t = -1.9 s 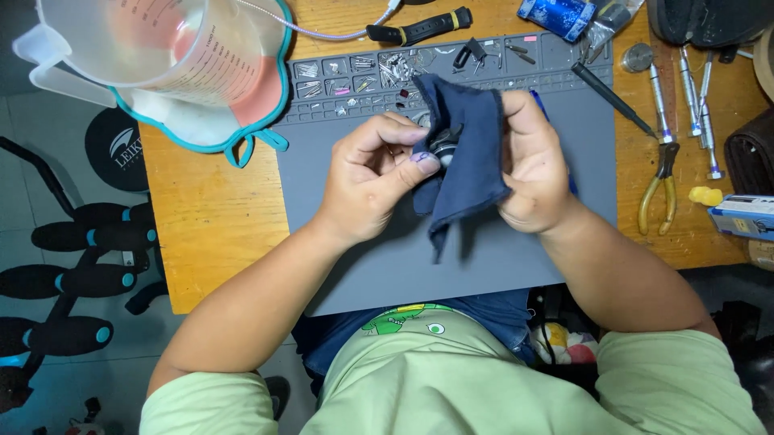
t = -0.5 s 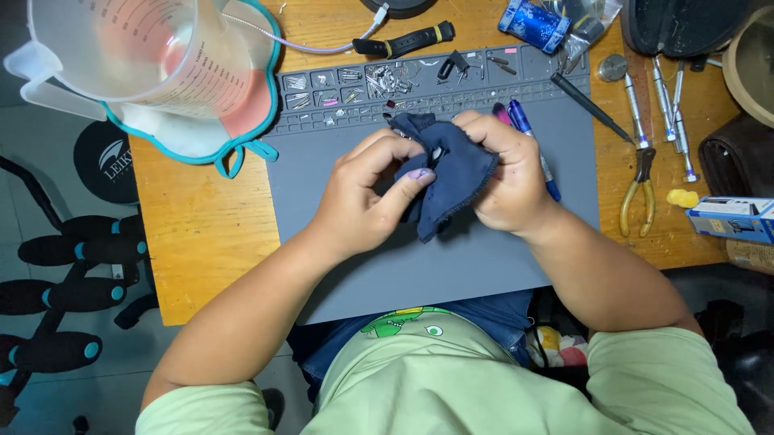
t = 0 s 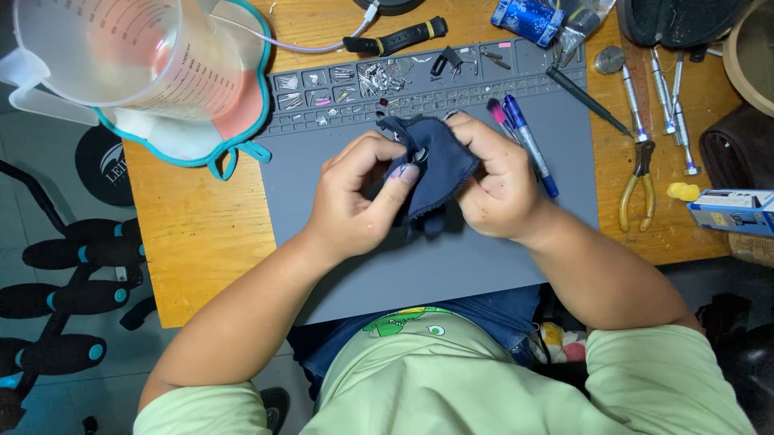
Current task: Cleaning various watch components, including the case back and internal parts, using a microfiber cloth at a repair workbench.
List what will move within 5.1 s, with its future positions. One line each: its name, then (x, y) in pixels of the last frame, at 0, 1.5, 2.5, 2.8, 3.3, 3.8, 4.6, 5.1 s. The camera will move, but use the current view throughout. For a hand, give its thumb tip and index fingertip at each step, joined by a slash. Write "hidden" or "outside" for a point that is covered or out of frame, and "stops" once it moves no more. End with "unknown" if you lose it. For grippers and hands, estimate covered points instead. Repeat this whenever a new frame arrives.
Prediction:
dark blue microfiber cloth: (438, 167) (443, 164) (439, 182) (450, 187) (454, 173) (463, 170) (448, 185) (450, 180)
black round watch case: (418, 158) (418, 156) (414, 174) (413, 179) (411, 170) (419, 175) (413, 171) (416, 169)
left hand: (410, 167)/(410, 167) (423, 173)/(413, 144) (406, 170)/(406, 168) (423, 188)/(406, 182) (427, 181)/(419, 172) (420, 182)/(426, 175) (417, 176)/(416, 163) (419, 179)/(413, 170)
right hand: (428, 155)/(441, 168) (434, 151)/(450, 165) (427, 173)/(428, 160) (429, 172)/(432, 164) (424, 171)/(430, 152) (421, 173)/(429, 140) (419, 172)/(426, 162) (418, 191)/(423, 181)

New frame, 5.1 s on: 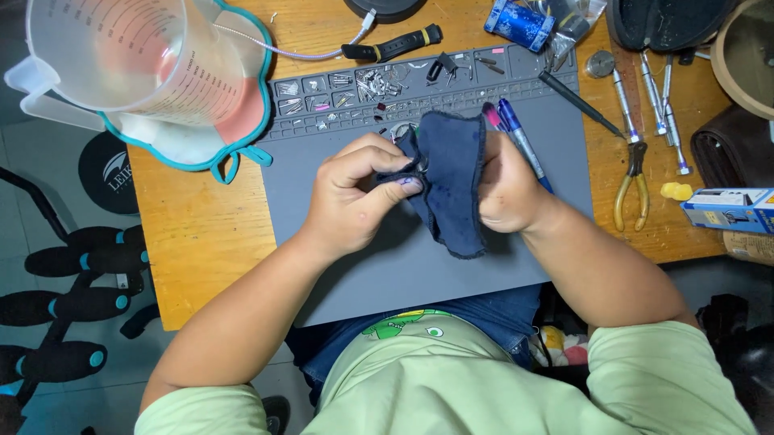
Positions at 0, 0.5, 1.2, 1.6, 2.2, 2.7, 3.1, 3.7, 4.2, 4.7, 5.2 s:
dark blue microfiber cloth: (447, 179) (444, 168) (439, 167) (439, 160) (441, 164) (441, 163) (442, 163) (447, 155) (455, 155) (444, 164) (455, 157)
black round watch case: (415, 169) (416, 167) (417, 161) (416, 163) (424, 161) (422, 160) (426, 157) (434, 151) (421, 163) stops
left hand: (417, 178)/(411, 169) (419, 179)/(414, 173) (416, 176)/(411, 175) (421, 178)/(415, 174) (405, 167)/(404, 165) (412, 174)/(410, 172) (410, 171)/(407, 170) (390, 169)/(402, 139) (403, 169)/(415, 159) (401, 166)/(398, 165) (405, 177)/(407, 158)
right hand: (417, 190)/(422, 181) (423, 179)/(423, 160) (415, 180)/(421, 171) (421, 165)/(427, 154) (415, 184)/(422, 170) (421, 164)/(417, 167) (425, 174)/(426, 177) (422, 158)/(431, 148) (430, 173)/(429, 149) (402, 192)/(413, 169) (416, 176)/(421, 172)

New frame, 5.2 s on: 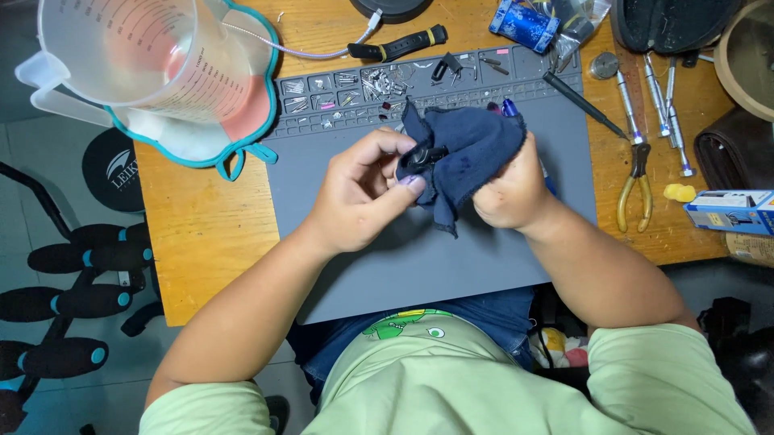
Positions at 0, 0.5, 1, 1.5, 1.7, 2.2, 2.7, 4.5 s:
dark blue microfiber cloth: (460, 155) (451, 156) (453, 156) (462, 146) (453, 146) (459, 150) (457, 156) (332, 201)
black round watch case: (422, 160) (416, 164) (413, 168) (423, 154) (423, 152) (422, 148) (422, 144) (471, 115)
left hand: (410, 174)/(412, 155) (423, 167)/(424, 153) (418, 174)/(427, 155) (413, 165)/(430, 142) (415, 167)/(438, 138) (422, 171)/(435, 145) (409, 157)/(416, 148) (336, 139)/(319, 174)
right hand: (421, 173)/(426, 168) (426, 177)/(432, 140) (416, 165)/(427, 144) (427, 150)/(434, 132) (426, 147)/(433, 143) (432, 144)/(440, 152) (423, 145)/(419, 135) (469, 139)/(501, 97)

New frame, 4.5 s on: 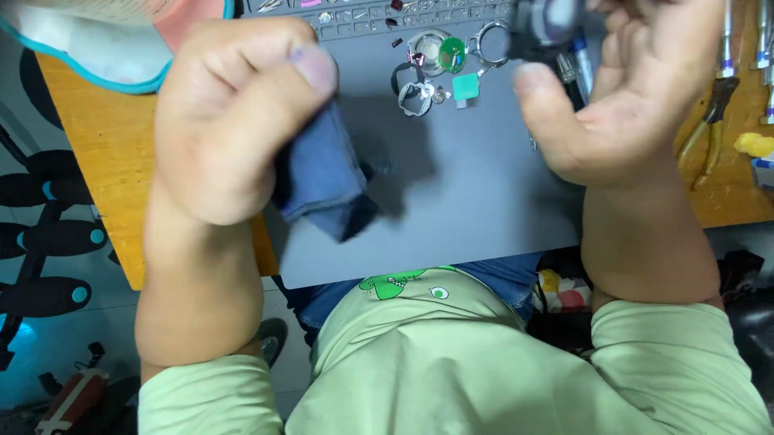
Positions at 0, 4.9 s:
dark blue microfiber cloth: (322, 169) (285, 152)
black round watch case: (544, 27) (446, 174)
left hand: (324, 65)/(300, 124) (283, 203)/(279, 198)

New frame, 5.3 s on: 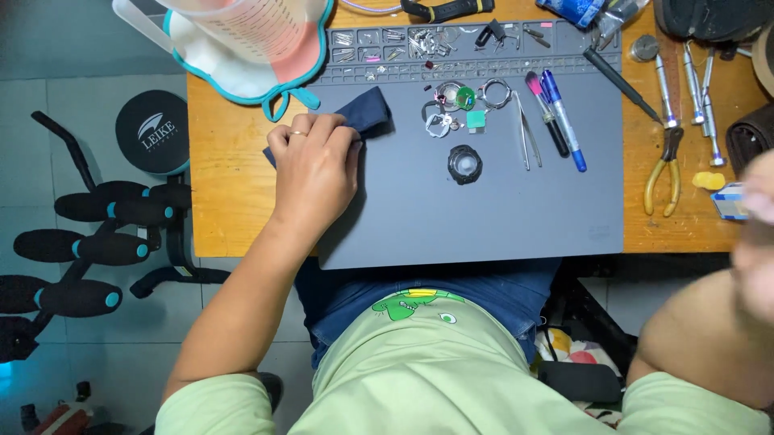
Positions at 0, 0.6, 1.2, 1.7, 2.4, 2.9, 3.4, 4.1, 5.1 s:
dark blue microfiber cloth: (353, 121) (436, 190) (491, 101) (480, 111) (491, 118) (475, 136) (463, 125) (467, 137) (471, 135)
left hand: (351, 143)/(351, 145) (428, 152)/(430, 153) (465, 93)/(470, 84) (467, 105)/(447, 47) (456, 98)/(471, 98) (471, 129)/(471, 130) (464, 107)/(465, 116) (470, 122)/(467, 120) (460, 123)/(467, 124)
right hand: (758, 187)/(744, 203) (449, 175)/(437, 166) (499, 119)/(478, 104) (467, 113)/(469, 101) (496, 114)/(494, 98) (486, 101)/(493, 112) (482, 95)/(481, 96) (484, 108)/(480, 110) (500, 91)/(493, 97)

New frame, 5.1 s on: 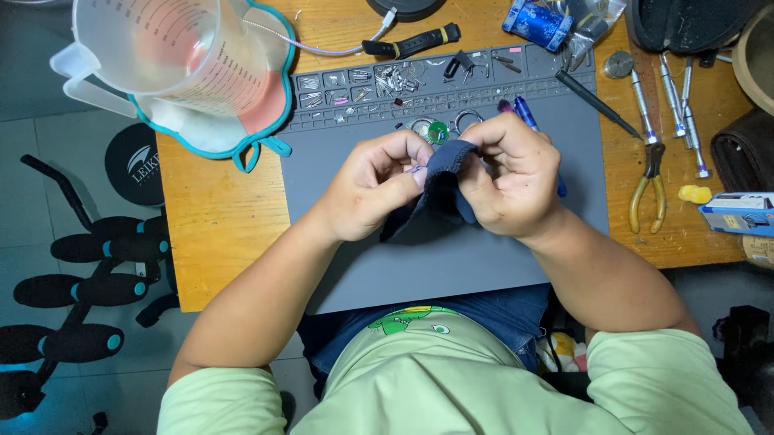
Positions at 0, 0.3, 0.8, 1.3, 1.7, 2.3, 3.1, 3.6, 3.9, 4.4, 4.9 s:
dark blue microfiber cloth: (438, 187) (436, 188) (438, 184) (437, 174) (440, 172) (437, 167) (430, 160) (426, 170) (424, 174) (426, 179) (434, 181)
left hand: (426, 174)/(433, 173) (435, 186)/(437, 185) (439, 181)/(442, 177) (428, 168)/(427, 187) (426, 160)/(427, 179) (411, 149)/(418, 177) (421, 147)/(419, 174) (422, 148)/(427, 160) (423, 153)/(425, 153) (428, 162)/(435, 173) (433, 166)/(433, 160)
right hand: (462, 145)/(455, 151) (442, 156)/(443, 162) (455, 152)/(455, 155) (459, 148)/(459, 155) (465, 143)/(462, 148) (454, 156)/(462, 164) (437, 161)/(440, 154) (434, 158)/(437, 144) (436, 157)/(439, 142) (441, 156)/(445, 142) (449, 146)/(451, 146)

